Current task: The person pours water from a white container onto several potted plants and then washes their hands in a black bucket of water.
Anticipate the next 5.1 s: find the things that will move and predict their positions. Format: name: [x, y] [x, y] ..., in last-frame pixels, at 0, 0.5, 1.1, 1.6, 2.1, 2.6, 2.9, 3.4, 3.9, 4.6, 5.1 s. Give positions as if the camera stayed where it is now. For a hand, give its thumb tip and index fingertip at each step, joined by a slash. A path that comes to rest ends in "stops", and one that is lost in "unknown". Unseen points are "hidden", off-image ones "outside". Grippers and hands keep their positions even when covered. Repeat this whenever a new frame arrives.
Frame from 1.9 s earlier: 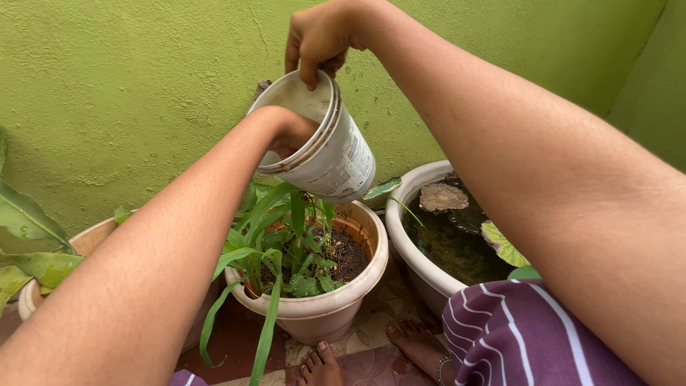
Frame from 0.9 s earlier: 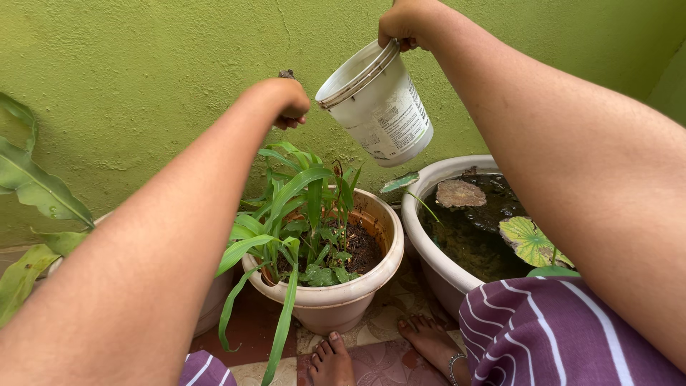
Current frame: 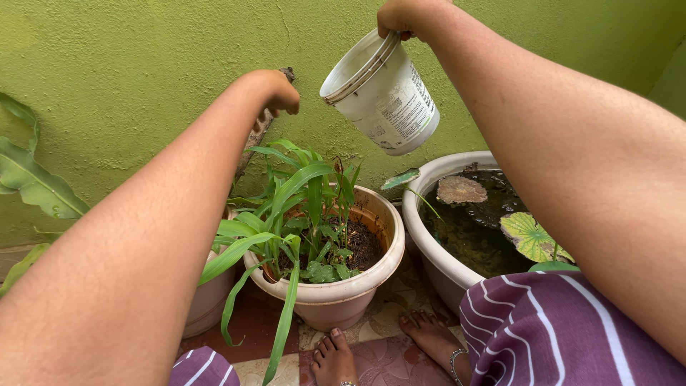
white plastic container with printed label: [383, 94] [370, 110] [333, 119] [384, 113] [388, 108] [388, 106] [385, 108] [386, 105] [383, 98] [347, 121] [352, 122]
left hand: [288, 104]/[283, 101] [346, 97]/[351, 101] [333, 136]/[328, 143] [277, 101]/[269, 108] [287, 122]/[274, 129] [259, 120]/[270, 127] [252, 122]/[253, 129] [243, 116]/[246, 115] [250, 125]/[251, 129] [338, 128]/[338, 120] [337, 133]/[340, 136]
right hand: [387, 31]/[393, 34] [362, 53]/[353, 43] [334, 64]/[321, 59] [384, 57]/[392, 54] [396, 49]/[404, 47] [394, 49]/[403, 47] [389, 50]/[398, 49] [382, 49]/[388, 36] [381, 44]/[383, 33] [338, 63]/[322, 56] [344, 65]/[326, 56]

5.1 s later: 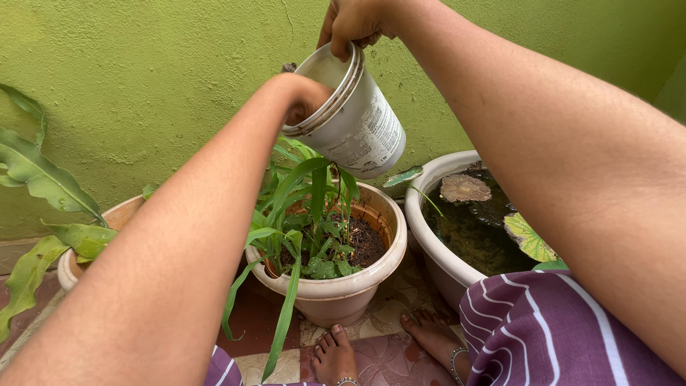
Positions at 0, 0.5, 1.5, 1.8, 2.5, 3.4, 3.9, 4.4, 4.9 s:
white plastic container with printed label: [353, 117] [397, 109] [325, 97] [292, 98] [260, 115] [211, 129] [220, 141] [203, 144] [210, 136]
left hand: [338, 128]/[341, 131] [271, 115]/[279, 119] [274, 80]/[268, 85] [237, 51]/[233, 56] [227, 40]/[221, 45] [187, 69]/[166, 64] [184, 81]/[169, 83] [172, 91]/[154, 91] [183, 84]/[174, 84]
right hand: [345, 58]/[328, 50] [393, 57]/[384, 52] [348, 37]/[342, 33] [331, 44]/[328, 42] [267, 108]/[263, 107] [274, 37]/[295, 36] [283, 29]/[297, 34] [301, 86]/[301, 85] [309, 70]/[302, 70]

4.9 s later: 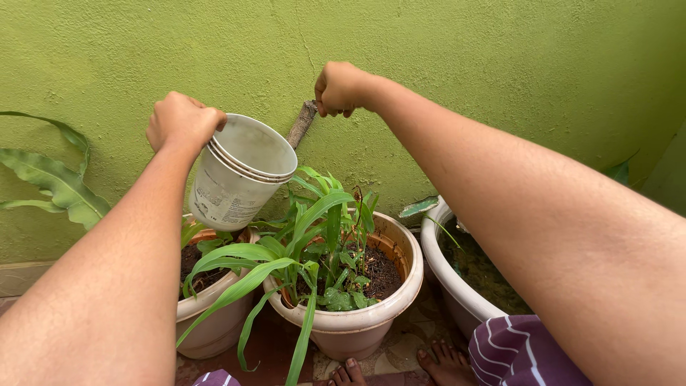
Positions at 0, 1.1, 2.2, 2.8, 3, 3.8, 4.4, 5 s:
white plastic container with printed label: [240, 172] [257, 181] [246, 177] [254, 178] [250, 179] [272, 180] [288, 173] [242, 172]
left hand: [218, 125]/[211, 126] [254, 128]/[250, 122] [218, 127]/[215, 127] [225, 125]/[218, 124] [221, 126]/[215, 125] [265, 127]/[264, 122] [279, 120]/[281, 114] [215, 119]/[209, 120]
right hand: [333, 111]/[326, 112] [282, 194]/[280, 193] [327, 113]/[343, 112] [351, 158]/[365, 162] [355, 156]/[365, 163] [296, 179]/[291, 182] [291, 186]/[293, 176] [313, 134]/[330, 138]

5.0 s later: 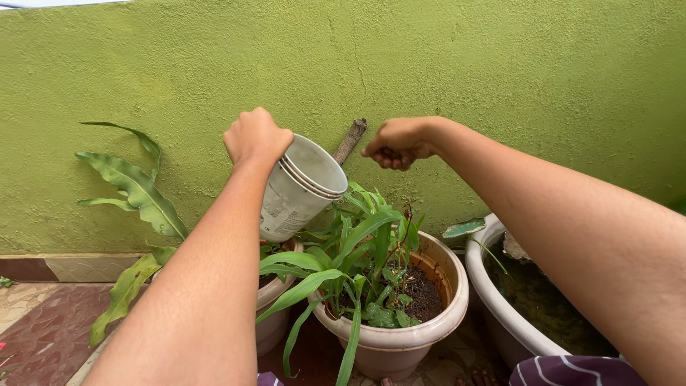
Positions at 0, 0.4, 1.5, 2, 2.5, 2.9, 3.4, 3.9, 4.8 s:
white plastic container with printed label: [296, 188] [294, 194] [296, 202] [323, 187] [335, 174] [341, 175] [309, 184] [293, 185] [292, 188]
left hand: [276, 137]/[271, 138] [267, 143]/[260, 142] [277, 151]/[268, 148] [309, 136]/[309, 130] [327, 121]/[328, 116] [332, 122]/[333, 116] [286, 135]/[284, 133] [267, 137]/[258, 140] [271, 142]/[261, 143]
right hand: [365, 154]/[382, 160] [384, 183]/[393, 193] [395, 146]/[397, 143] [339, 181]/[330, 183] [357, 184]/[331, 184] [360, 179]/[340, 182] [337, 133]/[358, 134] [394, 123]/[410, 132] [389, 132]/[389, 133]

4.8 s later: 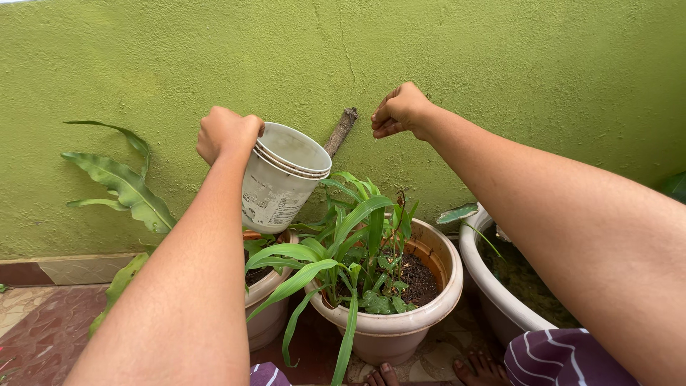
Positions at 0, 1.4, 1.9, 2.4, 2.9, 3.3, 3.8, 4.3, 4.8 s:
white plastic container with printed label: [281, 177] [278, 182] [286, 176] [334, 182] [341, 177] [296, 176] [267, 189] [265, 191] [285, 182]
left hand: [257, 130]/[246, 132] [253, 134]/[249, 135] [270, 125]/[270, 119] [323, 117]/[332, 115] [338, 112]/[345, 111] [278, 124]/[278, 120] [240, 135]/[236, 130] [240, 138]/[236, 135] [275, 131]/[276, 126]
right hand: [377, 116]/[377, 117] [402, 117]/[401, 120] [356, 121]/[359, 123] [331, 177]/[326, 170] [333, 181]/[339, 176] [332, 110]/[352, 111] [368, 148]/[382, 149] [374, 132]/[378, 139] [352, 142]/[356, 149]

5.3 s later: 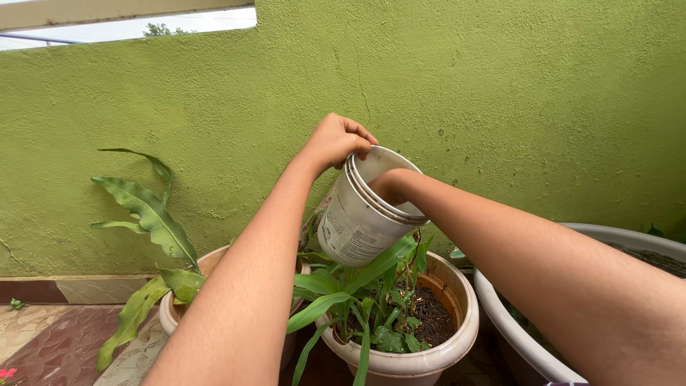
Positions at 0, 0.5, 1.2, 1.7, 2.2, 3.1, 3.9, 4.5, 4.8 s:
white plastic container with printed label: [366, 210] [336, 207] [289, 217] [310, 211] [369, 199] [292, 214] [299, 215] [325, 217] [347, 207]
left hand: [364, 148]/[372, 147] [323, 151]/[327, 147] [267, 163]/[260, 158] [306, 159]/[307, 154] [366, 141]/[373, 136] [274, 161]/[270, 155] [281, 163]/[277, 157] [299, 164]/[301, 166] [313, 158]/[320, 149]
right hand: [381, 212]/[366, 206] [344, 172]/[362, 170] [373, 170]/[380, 179] [378, 182]/[374, 182] [388, 200]/[380, 195] [376, 191]/[389, 200] [388, 178]/[391, 183] [366, 176]/[374, 176] [381, 171]/[387, 177]

